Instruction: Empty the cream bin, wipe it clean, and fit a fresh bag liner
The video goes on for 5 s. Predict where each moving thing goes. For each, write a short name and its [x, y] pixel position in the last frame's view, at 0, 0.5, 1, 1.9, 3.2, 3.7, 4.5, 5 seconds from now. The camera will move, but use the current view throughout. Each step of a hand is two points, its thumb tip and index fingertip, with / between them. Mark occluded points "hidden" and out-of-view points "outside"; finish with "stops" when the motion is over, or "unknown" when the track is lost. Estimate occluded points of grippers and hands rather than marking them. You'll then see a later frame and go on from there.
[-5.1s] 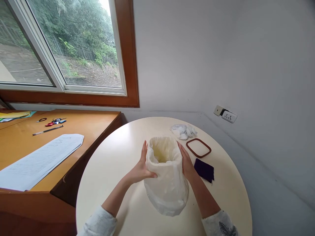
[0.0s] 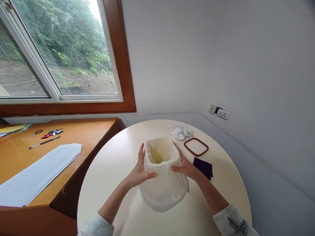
brown bin rim ring: [196, 146] [196, 146] [196, 145] [197, 146] [194, 140] [195, 141] [164, 136] [154, 143]
left hand: [158, 173]/[142, 143] [145, 168]/[139, 146] [123, 152]/[126, 159] [126, 154]/[127, 159] [132, 151]/[133, 155] [129, 151]/[130, 157] [132, 139]/[129, 124] [141, 160]/[144, 140]
right hand: [172, 168]/[173, 142] [180, 164]/[176, 144] [193, 156]/[193, 148] [195, 155]/[195, 156] [189, 153]/[190, 154] [190, 154]/[193, 155] [168, 146]/[179, 150] [159, 151]/[171, 156]

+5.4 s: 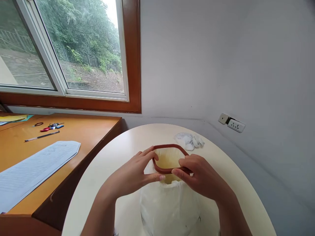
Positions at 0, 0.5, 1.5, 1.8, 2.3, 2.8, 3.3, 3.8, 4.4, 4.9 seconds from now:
brown bin rim ring: [171, 159] [172, 162] [174, 166] [174, 167] [175, 168] [174, 167] [175, 167] [175, 166] stops
left hand: [166, 176]/[161, 167] [169, 174]/[158, 175] [176, 189]/[160, 182] [176, 187]/[162, 181] [176, 191]/[164, 177] [170, 187]/[163, 170] [168, 185]/[164, 153] [167, 180]/[156, 144] [165, 181]/[158, 146] [165, 180]/[158, 147]
right hand: [174, 169]/[192, 176] [175, 174]/[195, 179] [185, 164]/[178, 151] [184, 166]/[179, 150] [185, 170]/[180, 151] [187, 178]/[182, 149] [189, 178]/[181, 150] [191, 179]/[183, 150] [187, 182]/[182, 147] [187, 182]/[182, 148]

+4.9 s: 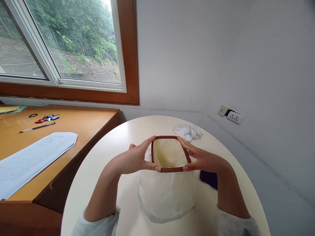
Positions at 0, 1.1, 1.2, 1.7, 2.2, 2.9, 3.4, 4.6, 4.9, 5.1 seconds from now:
cream bin: [168, 178] [168, 178] [168, 178] [171, 174] [176, 177] [225, 173] [235, 167] [230, 167] stops
translucent white bag liner: [167, 187] [167, 187] [167, 187] [171, 185] [176, 190] [230, 187] [240, 178] [239, 182] stops
brown bin rim ring: [170, 153] [170, 153] [171, 154] [172, 151] [177, 149] [219, 146] [230, 143] stops
dark purple cloth: [209, 179] [209, 179] [209, 179] [209, 179] [214, 179] [241, 215] [240, 215] [237, 213] [239, 214] [243, 220]
left hand: [161, 167]/[155, 136] [161, 166]/[159, 139] [161, 167]/[159, 140] [169, 167]/[165, 156] [175, 167]/[170, 145] [224, 162]/[210, 148] [238, 158]/[222, 149] [186, 168]/[192, 151] [142, 197]/[152, 175] [128, 210]/[139, 185]
right hand: [184, 169]/[179, 138] [183, 168]/[178, 141] [183, 168]/[178, 142] [188, 157]/[182, 143] [206, 186]/[209, 173] [237, 223]/[226, 201] [240, 223]/[227, 205] [245, 223]/[232, 205] [248, 221]/[235, 205] [245, 223]/[232, 215]

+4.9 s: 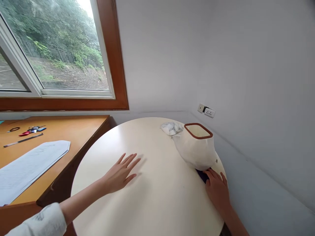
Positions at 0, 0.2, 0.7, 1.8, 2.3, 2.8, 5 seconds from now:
brown bin rim ring: [198, 131] [198, 131] [198, 131] [198, 131] [198, 131] [197, 132] [137, 135]
left hand: [136, 174]/[142, 159] [126, 185]/[134, 167] [136, 188]/[141, 168] [136, 183]/[141, 169] [145, 156]/[145, 159] [141, 159]/[139, 161] unknown
right hand: [210, 179]/[204, 173] [206, 178]/[200, 177] [157, 178]/[154, 163] [157, 174]/[154, 164] [181, 150]/[178, 147] [193, 138]/[193, 141] [137, 154]/[133, 154]

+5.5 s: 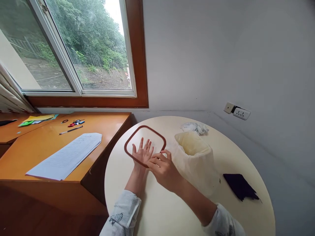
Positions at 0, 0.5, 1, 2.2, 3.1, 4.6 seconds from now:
brown bin rim ring: [145, 146] [150, 150] [152, 150] [145, 138] [151, 150] [223, 147]
left hand: [135, 143]/[144, 137] [133, 142]/[140, 137] [140, 144]/[141, 149] [137, 145]/[136, 145] [143, 142]/[141, 147] [143, 144]/[147, 142]
right hand: [152, 164]/[146, 166] [151, 164]/[150, 166] [155, 163]/[153, 165] [158, 174]/[153, 172] [155, 171]/[152, 160] [225, 150]/[225, 152]

